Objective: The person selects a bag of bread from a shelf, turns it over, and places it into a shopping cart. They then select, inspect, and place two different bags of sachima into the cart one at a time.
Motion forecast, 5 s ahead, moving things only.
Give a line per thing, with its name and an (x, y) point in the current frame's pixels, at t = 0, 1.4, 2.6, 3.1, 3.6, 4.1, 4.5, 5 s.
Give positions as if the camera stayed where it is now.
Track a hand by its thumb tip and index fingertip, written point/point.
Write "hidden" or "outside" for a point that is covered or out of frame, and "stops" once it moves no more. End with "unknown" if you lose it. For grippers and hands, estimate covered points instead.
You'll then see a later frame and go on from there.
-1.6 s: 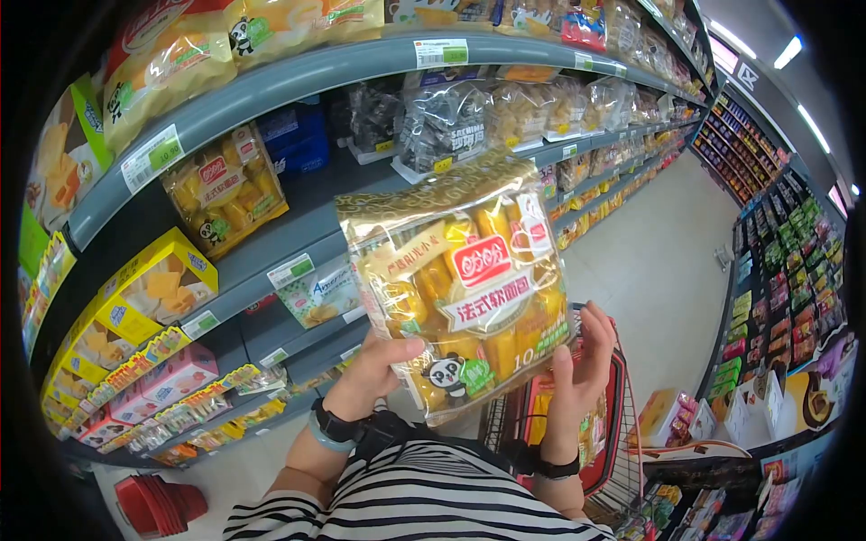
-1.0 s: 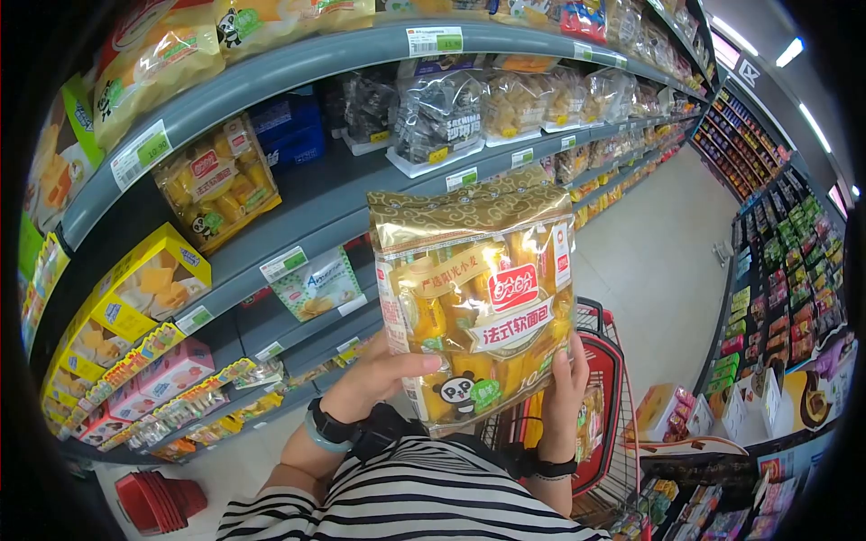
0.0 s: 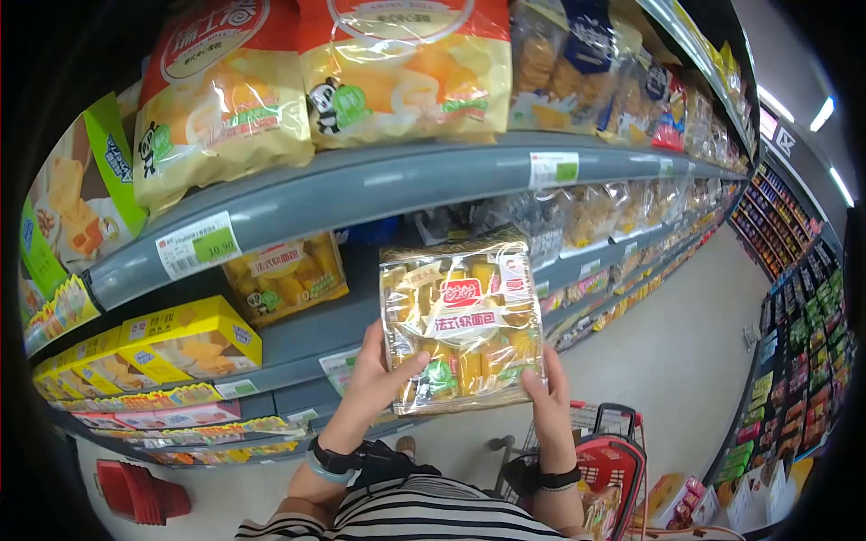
gold bag of soft bread: (461, 325) (390, 268) (425, 244) stops
clear sachima bag with blue handle: (525, 223) (525, 223) (534, 236) (572, 314) (581, 323) (622, 396) (659, 471) (666, 491)
left hand: (423, 357)/(405, 318) (363, 278)/(346, 247) (511, 280)/(481, 238) (521, 321)/(535, 296) (516, 321)/(520, 316) (575, 375)/(579, 381) (621, 438)/(621, 441) (612, 463)/(610, 467)
right hand: (527, 371)/(536, 339) (424, 257)/(453, 226) (565, 259)/(578, 240) (601, 346)/(611, 337) (596, 394)/(611, 377) (629, 456)/(638, 443) (654, 515)/(656, 505) (658, 539)/(662, 528)

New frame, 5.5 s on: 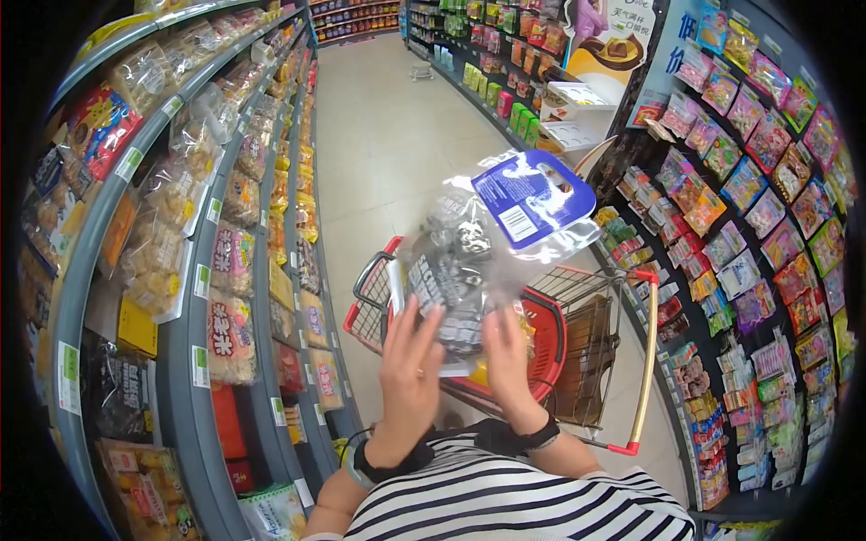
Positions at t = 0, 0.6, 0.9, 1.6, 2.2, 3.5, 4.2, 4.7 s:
clear sachima bag with blue handle: (480, 257) (511, 276) (522, 282) (515, 281) (506, 287) (522, 292) (527, 290) (511, 294)
left hand: (440, 344)/(430, 317) (420, 372)/(402, 321) (432, 379)/(413, 326) (412, 382)/(398, 337) (418, 370)/(405, 322) (438, 372)/(422, 335) (433, 376)/(421, 344) (422, 369)/(417, 341)
right hand: (475, 324)/(493, 288) (556, 317)/(535, 304) (562, 321)/(543, 308) (560, 324)/(538, 304) (561, 313)/(540, 306) (566, 316)/(547, 313) (565, 324)/(549, 306) (560, 329)/(538, 306)

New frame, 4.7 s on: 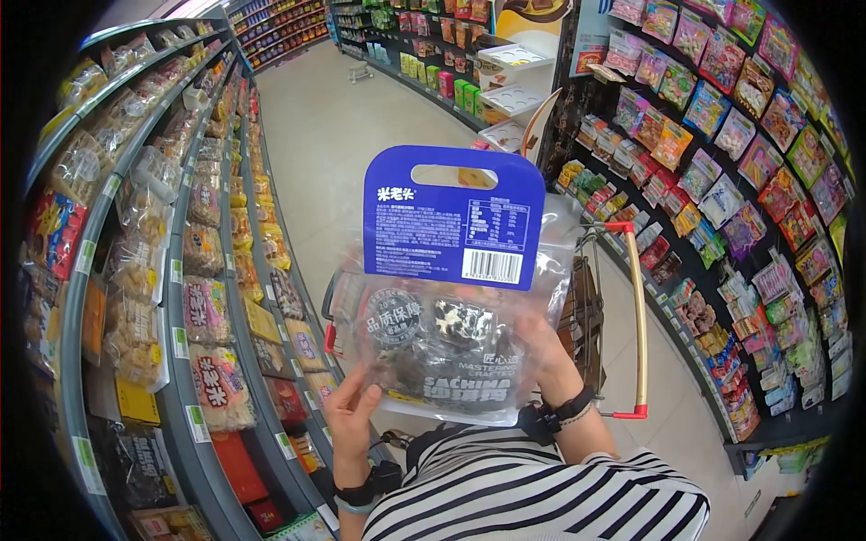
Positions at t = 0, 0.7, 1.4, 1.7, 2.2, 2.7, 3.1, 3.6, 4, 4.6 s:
clear sachima bag with blue handle: (453, 291) (378, 285) (341, 303) (350, 302) (365, 309) (365, 320) (361, 320) (361, 320) (357, 322) (365, 323)
left hand: (379, 389)/(371, 359) (386, 360)/(369, 327) (319, 378)/(326, 350) (321, 370)/(329, 339) (328, 356)/(336, 330) (328, 353)/(331, 326) (335, 402)/(331, 374) (338, 411)/(327, 385) (340, 406)/(330, 378) (343, 415)/(322, 391)
right hand: (514, 318)/(488, 296) (413, 353)/(408, 309) (493, 354)/(460, 293) (503, 342)/(468, 294) (504, 329)/(471, 300) (487, 343)/(463, 308) (484, 359)/(466, 304) (481, 360)/(466, 301) stops

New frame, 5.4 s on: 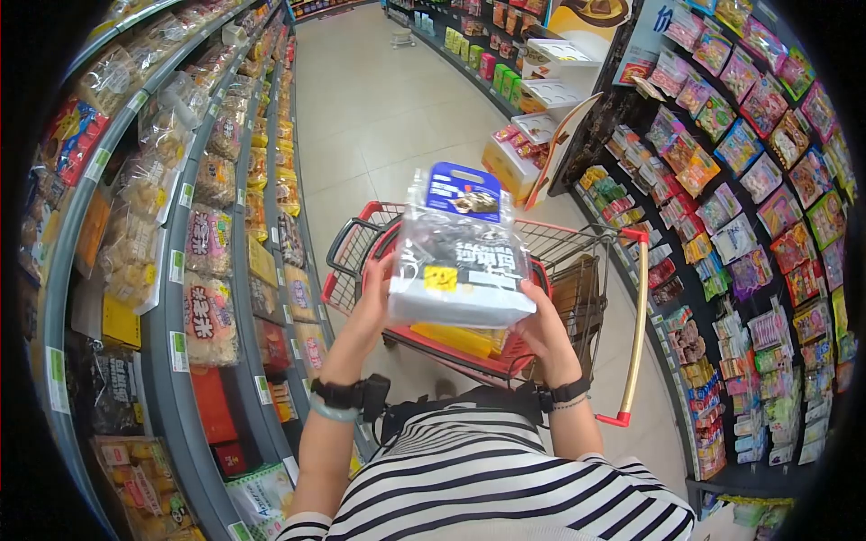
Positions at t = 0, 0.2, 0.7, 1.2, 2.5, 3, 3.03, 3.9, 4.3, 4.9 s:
gold bag of soft bread: (138, 481) (138, 481) (138, 481) (138, 481) (138, 481) (138, 481) (138, 481) (138, 481) (149, 492) (181, 486)
clear sachima bag with blue handle: (460, 250) (497, 247) (539, 254) (519, 246) stops
clear sachima bag with blue handle: (115, 391) (115, 391) (115, 391) (115, 391) (129, 405) (119, 394) (118, 392) (112, 368) (135, 305) (205, 294)
left hand: (383, 263)/(401, 257) (452, 265)/(452, 252) (491, 265)/(479, 246) (365, 277)/(362, 268) (124, 409)/(120, 426) (124, 411)/(124, 424) (123, 412)/(124, 426) (137, 421)/(136, 429) (133, 410)/(129, 400) (206, 395)/(211, 406)
right hand: (525, 287)/(504, 278) (536, 295)/(528, 275) (541, 297)/(554, 291) (417, 264)/(419, 250) (119, 370)/(108, 359) (128, 382)/(124, 378) (130, 385)/(126, 381) (142, 360)/(117, 321) (173, 299)/(172, 250) (248, 278)/(248, 226)

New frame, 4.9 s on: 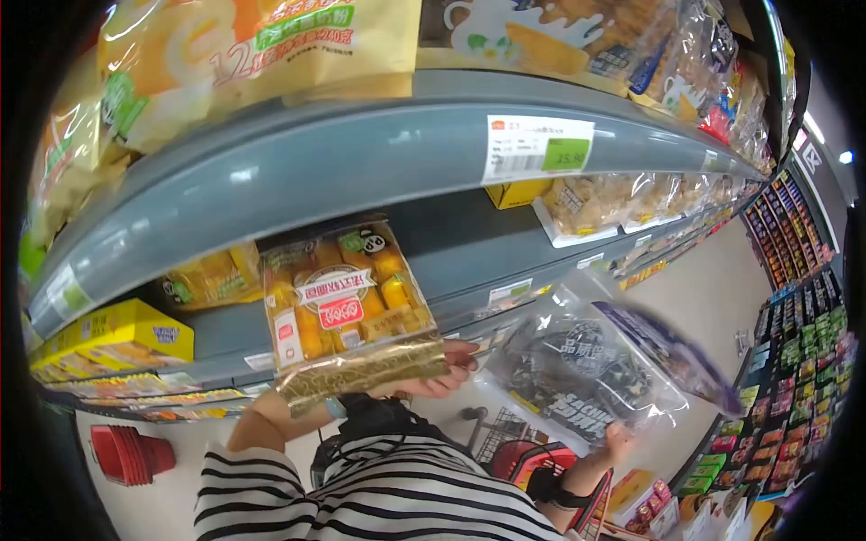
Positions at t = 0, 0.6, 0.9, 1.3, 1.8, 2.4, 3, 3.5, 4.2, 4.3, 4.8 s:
gold bag of soft bread: (345, 308) (348, 317) (348, 317) (348, 317) (348, 317) (348, 317) (348, 317) (348, 317) (321, 317) (318, 304) (306, 265)
clear sachima bag with blue handle: (595, 368) (628, 426) (658, 486) (663, 516) (650, 526) (644, 535) outside outside stops
left hand: (473, 346)/(467, 363) (528, 441)/(536, 386) (554, 450)/(556, 405) (560, 443)/(572, 424) (550, 444)/(561, 433) (562, 455)/(567, 446) outside/(548, 532) (539, 448)/(542, 447) (348, 386)/(356, 373) (342, 372)/(348, 354) (296, 316)/(290, 293)
right hand: (611, 427)/(646, 398) (616, 480)/(624, 456) (617, 512)/(629, 484) (620, 532)/(623, 503) (611, 528)/(615, 503) (604, 538)/(609, 519) outside (542, 484)/(579, 469) (394, 348)/(387, 293) (392, 322)/(393, 271) (372, 190)/(379, 177)

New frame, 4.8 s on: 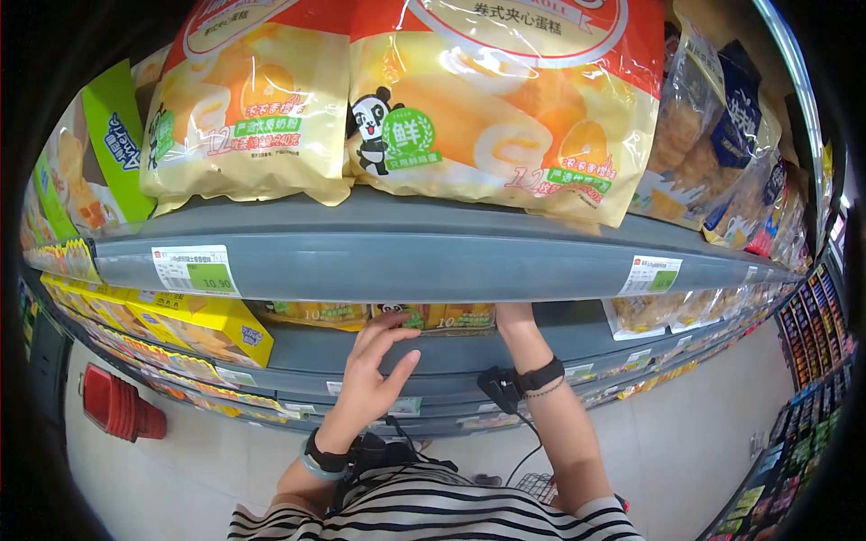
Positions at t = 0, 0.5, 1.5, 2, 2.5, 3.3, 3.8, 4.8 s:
gold bag of soft bread: (433, 316) (464, 299) stops
clear sachima bag with blue handle: hidden hidden (566, 298) (599, 328) (594, 307) (619, 432) (634, 477) (632, 495)
left hand: (417, 358)/(416, 337) (449, 370)/(451, 344) (554, 332)/(532, 290) (553, 330)/(521, 295) (562, 302)/(536, 278) (561, 436)/(561, 419) (576, 464)/(575, 453) (586, 469)/(587, 470)
right hand: (488, 265)/(493, 254) (531, 259)/(539, 244) (596, 285)/(606, 283) (667, 371)/(662, 369) (609, 352)/(629, 345) (623, 483)/(622, 469) outside/(622, 521) outside/(620, 538)

